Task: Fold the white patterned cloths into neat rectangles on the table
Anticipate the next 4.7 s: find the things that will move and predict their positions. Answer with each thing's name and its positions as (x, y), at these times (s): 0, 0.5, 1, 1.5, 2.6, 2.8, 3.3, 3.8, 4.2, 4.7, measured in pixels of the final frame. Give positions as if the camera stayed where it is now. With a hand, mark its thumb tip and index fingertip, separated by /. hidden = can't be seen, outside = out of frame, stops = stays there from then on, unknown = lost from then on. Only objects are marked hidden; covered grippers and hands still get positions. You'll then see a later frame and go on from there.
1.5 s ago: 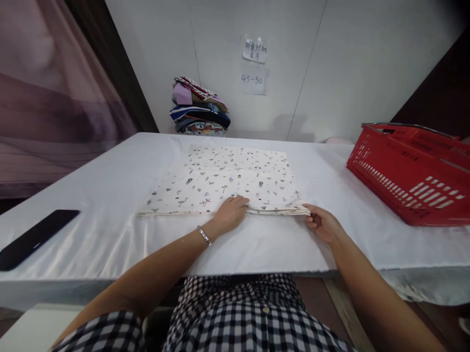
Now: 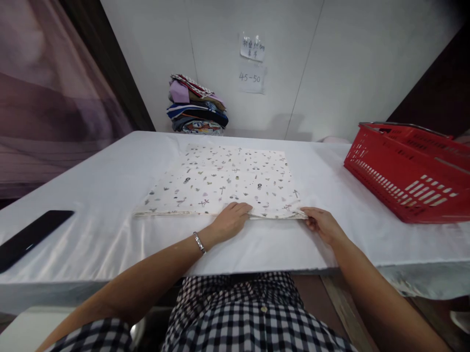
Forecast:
left hand: (246, 216)/(247, 219) (247, 218)/(248, 220) (246, 213)/(250, 215) (255, 213)/(260, 211) (270, 216)/(269, 217) (273, 219)/(274, 223) (274, 222)/(273, 225) (274, 220)/(276, 222) (278, 222)/(278, 225) (276, 224)/(279, 226)
right hand: (304, 210)/(301, 210) (305, 210)/(302, 210) (306, 206)/(302, 207) (306, 207)/(302, 207) (306, 207)/(301, 207) (307, 209)/(302, 209) (307, 213)/(302, 213) (306, 213)/(304, 217) (305, 219)/(303, 218) (306, 219)/(301, 218)

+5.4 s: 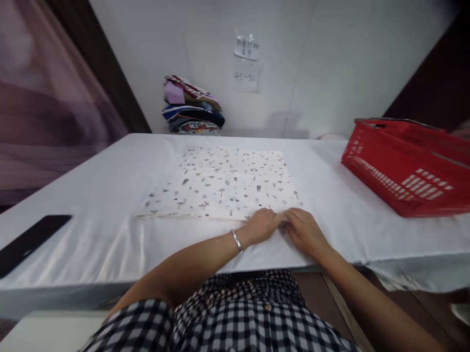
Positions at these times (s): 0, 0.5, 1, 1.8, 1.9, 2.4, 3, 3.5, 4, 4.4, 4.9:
left hand: (276, 221)/(282, 218) (275, 221)/(278, 215) (250, 219)/(257, 215) (208, 214)/(213, 211) (208, 212)/(212, 210) (214, 218)/(218, 216) (209, 225)/(213, 225) (222, 221)/(226, 220) (232, 224)/(233, 227) (231, 224)/(237, 218) (216, 222)/(222, 218)
right hand: (290, 225)/(282, 215) (281, 227)/(276, 218) (285, 225)/(280, 218) (284, 221)/(279, 219) (284, 221)/(279, 219) (285, 221)/(279, 218) (283, 222)/(278, 220) (284, 220)/(278, 217) (284, 222)/(277, 219) (268, 225)/(259, 220) (241, 224)/(235, 221)

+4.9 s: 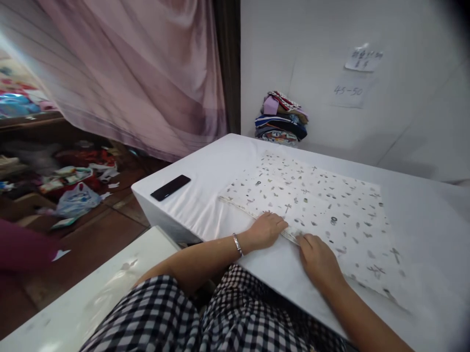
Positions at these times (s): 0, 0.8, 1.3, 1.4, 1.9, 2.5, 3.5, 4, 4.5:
left hand: (279, 229)/(285, 228) (222, 198)/(231, 193) (242, 210)/(247, 207) (244, 209)/(248, 208) (245, 207)/(249, 207) (238, 210)/(248, 208) (215, 200)/(217, 198) (217, 197)/(219, 195) (214, 199)/(217, 193)
right hand: (303, 246)/(296, 238) (301, 245)/(295, 239) (287, 235)/(280, 231) (287, 236)/(279, 230) (287, 236)/(279, 230) (286, 236)/(277, 228) (284, 238)/(275, 232) stops

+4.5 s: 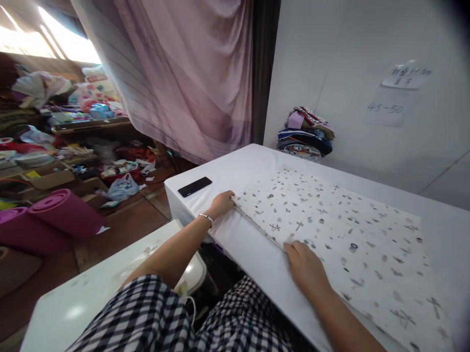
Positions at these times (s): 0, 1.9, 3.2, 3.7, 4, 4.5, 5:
white patterned cloth: (325, 225) (317, 208) (306, 226) (307, 228) (311, 218) (309, 213) (310, 211)
left hand: (230, 202)/(234, 197) (289, 198)/(288, 188) unknown
right hand: (297, 256)/(285, 246) (299, 247)/(291, 231) (400, 216)/(413, 223) (404, 211)/(411, 215) (410, 210)/(420, 210) (397, 206)/(410, 205) (374, 220)/(380, 217)

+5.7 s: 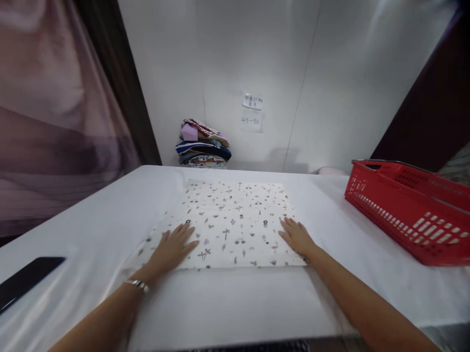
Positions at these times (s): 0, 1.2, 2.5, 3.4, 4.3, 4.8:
white patterned cloth: (231, 221) (236, 220) (243, 220) (252, 217) (254, 226) (262, 230)
left hand: (195, 242)/(194, 229) (144, 253)/(133, 252) (180, 214)/(173, 214) (285, 249)/(287, 246) (305, 272)/(307, 267) (315, 271)/(317, 273)
right hand: (280, 233)/(280, 223) (227, 267)/(226, 244) (233, 239)/(232, 227) (272, 217)/(273, 212) (271, 194)/(275, 191) (281, 187)/(284, 183)

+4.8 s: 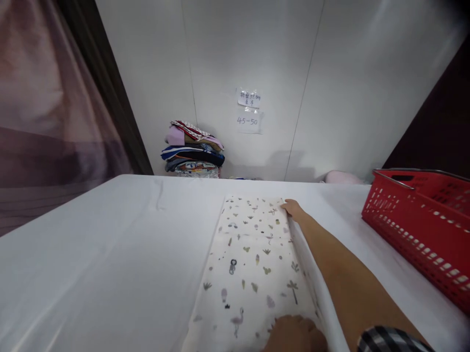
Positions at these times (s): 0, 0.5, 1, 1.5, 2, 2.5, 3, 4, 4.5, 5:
white patterned cloth: (254, 259) (254, 262) (254, 259) (259, 249) (255, 257) (251, 260) (225, 266) (225, 264) (228, 279) (231, 273)
left hand: outside outside outside (278, 337)/(281, 315) (222, 268)/(220, 251) (213, 263)/(207, 245) (171, 266)/(166, 256) outside (132, 273)/(137, 267) (179, 238)/(173, 236)

